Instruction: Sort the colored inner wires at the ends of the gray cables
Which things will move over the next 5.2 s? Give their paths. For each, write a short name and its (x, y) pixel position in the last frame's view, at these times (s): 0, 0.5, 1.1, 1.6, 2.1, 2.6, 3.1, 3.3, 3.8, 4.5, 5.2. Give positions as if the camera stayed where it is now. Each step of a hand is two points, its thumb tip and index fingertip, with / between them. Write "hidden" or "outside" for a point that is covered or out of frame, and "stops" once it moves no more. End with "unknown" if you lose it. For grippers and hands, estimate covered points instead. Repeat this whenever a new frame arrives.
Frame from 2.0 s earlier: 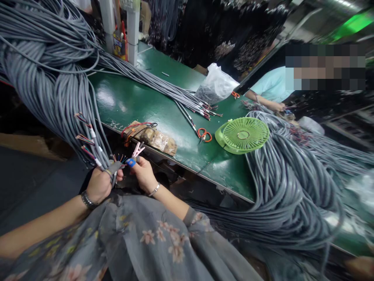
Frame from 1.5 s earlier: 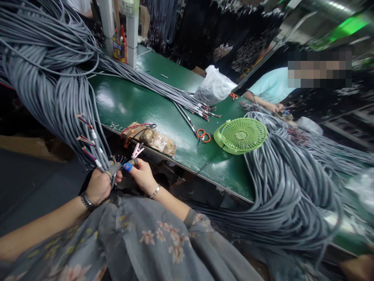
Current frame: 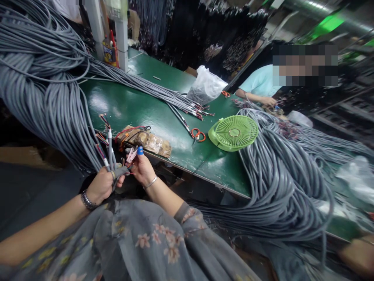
bunch of gray cable ends with colored wires: (110, 160) (104, 162) (107, 161) (103, 163) (105, 162) (103, 166) (107, 168) (101, 166) (109, 161) (105, 165) (108, 166)
left hand: (130, 169)/(124, 175) (128, 170)/(121, 176) (129, 167)/(122, 173) (127, 170)/(121, 176) (128, 165)/(123, 171) (126, 173)/(120, 178) (127, 178)/(121, 186) (126, 173)/(120, 179) (131, 169)/(125, 176) (129, 172)/(122, 179) (129, 175)/(122, 183)
right hand: (137, 141)/(129, 152) (135, 144)/(128, 152) (135, 141)/(128, 150) (134, 145)/(128, 153) (134, 144)/(128, 151) (130, 160)/(126, 168) (122, 169)/(128, 170) (133, 151)/(133, 161) (136, 146)/(131, 158) (134, 156)/(128, 163) (123, 169)/(128, 170)

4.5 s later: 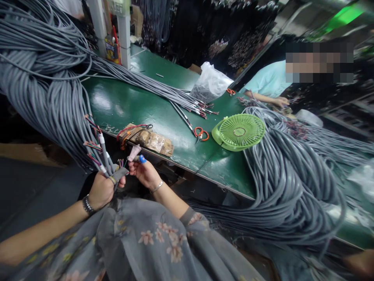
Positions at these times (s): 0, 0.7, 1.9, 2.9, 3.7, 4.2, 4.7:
right hand: (136, 154)/(130, 161) (125, 167)/(129, 168) (123, 166)/(128, 168) (138, 142)/(131, 154) (143, 141)/(130, 153) (135, 143)/(130, 151) (140, 142)/(132, 151)

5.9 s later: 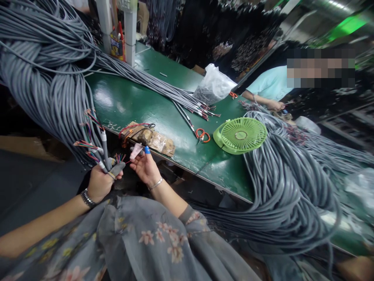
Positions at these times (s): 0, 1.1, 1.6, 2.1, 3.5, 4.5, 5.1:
bunch of gray cable ends with colored wires: (105, 158) (79, 170) (103, 175) (98, 173) (109, 169) (109, 164) (113, 168)
left hand: (126, 165)/(120, 169) (106, 167)/(106, 167) (123, 187)/(122, 175) (118, 188)/(118, 176) (122, 173)/(120, 181) (130, 175)/(129, 173) (128, 180)/(120, 186)
right hand: (144, 143)/(135, 152) (145, 172)/(143, 170) (140, 178)/(138, 176) (131, 181)/(130, 180) (124, 171)/(121, 169) (115, 187)/(119, 192) (123, 173)/(125, 175)

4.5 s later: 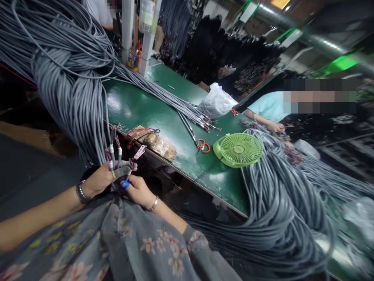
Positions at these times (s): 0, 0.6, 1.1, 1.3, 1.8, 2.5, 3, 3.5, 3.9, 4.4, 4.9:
bunch of gray cable ends with colored wires: (115, 161) (117, 165) (120, 169) (121, 171) (115, 165) (111, 161) (114, 162) (114, 162) (114, 160) (113, 161) (116, 164)
left hand: (134, 172)/(132, 171) (131, 177)/(122, 182) (132, 185)/(124, 186) (134, 191)/(125, 191) (129, 180)/(123, 181) (129, 171)/(122, 175) (130, 174)/(123, 176) (129, 173)/(123, 176) (131, 170)/(123, 175) (127, 172)/(120, 176) (129, 176)/(120, 181)
right hand: (117, 183)/(120, 189) (126, 172)/(127, 173) (126, 170)/(132, 174) (123, 169)/(131, 176) (122, 170)/(128, 171) (128, 167)/(128, 169) (124, 165)/(130, 170) (125, 166)/(130, 170) (126, 167)/(131, 170) (138, 160)/(135, 166) (124, 165)/(129, 169)

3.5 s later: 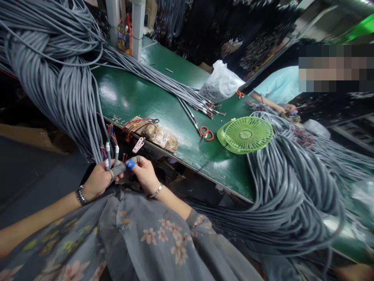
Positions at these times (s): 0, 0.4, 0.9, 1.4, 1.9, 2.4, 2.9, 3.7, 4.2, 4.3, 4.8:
bunch of gray cable ends with colored wires: (111, 158) (111, 156) (110, 157) (114, 159) (113, 155) (118, 149) (120, 150) (116, 151) (115, 152) (113, 153) (116, 150)
left hand: (129, 168)/(123, 171) (130, 165)/(122, 170) (126, 167)/(120, 172) (128, 171)/(120, 177) (129, 168)/(121, 171) (134, 161)/(126, 165) (136, 162)/(126, 167) (136, 159)/(126, 165) (134, 163)/(124, 169) (133, 164)/(123, 170) (136, 159)/(126, 164)
right hand: (123, 161)/(130, 164) (125, 162)/(131, 164) (137, 154)/(135, 160) (122, 160)/(128, 164) (142, 141)/(135, 154) (142, 135)/(133, 146) (145, 134)/(135, 144) (142, 136)/(135, 145) (146, 136)/(135, 145) (144, 136)/(136, 145) (141, 134)/(132, 142)

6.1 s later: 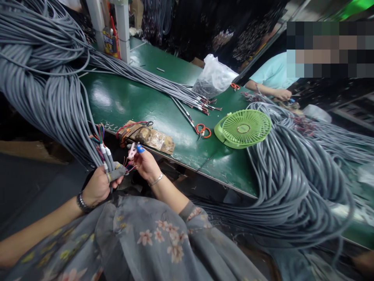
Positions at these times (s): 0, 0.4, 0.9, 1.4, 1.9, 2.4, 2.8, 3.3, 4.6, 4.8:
bunch of gray cable ends with colored wires: (108, 162) (109, 160) (110, 159) (106, 159) (108, 159) (104, 160) (106, 160) (108, 167) (113, 171) (110, 168)
left hand: (129, 170)/(120, 177) (129, 167)/(121, 174) (131, 168)/(122, 175) (127, 167)/(120, 174) (129, 167)/(121, 174) (127, 167)/(120, 173) (129, 166)/(123, 169) (128, 174)/(121, 179) (132, 180)/(123, 183) (129, 177)/(122, 181)
right hand: (135, 140)/(131, 149) (133, 141)/(130, 151) (136, 139)/(129, 148) (136, 139)/(130, 148) (139, 139)/(130, 148) (140, 140)/(131, 150) (137, 138)/(130, 147) (127, 158)/(128, 166) (125, 170)/(130, 174) (125, 168)/(129, 172)

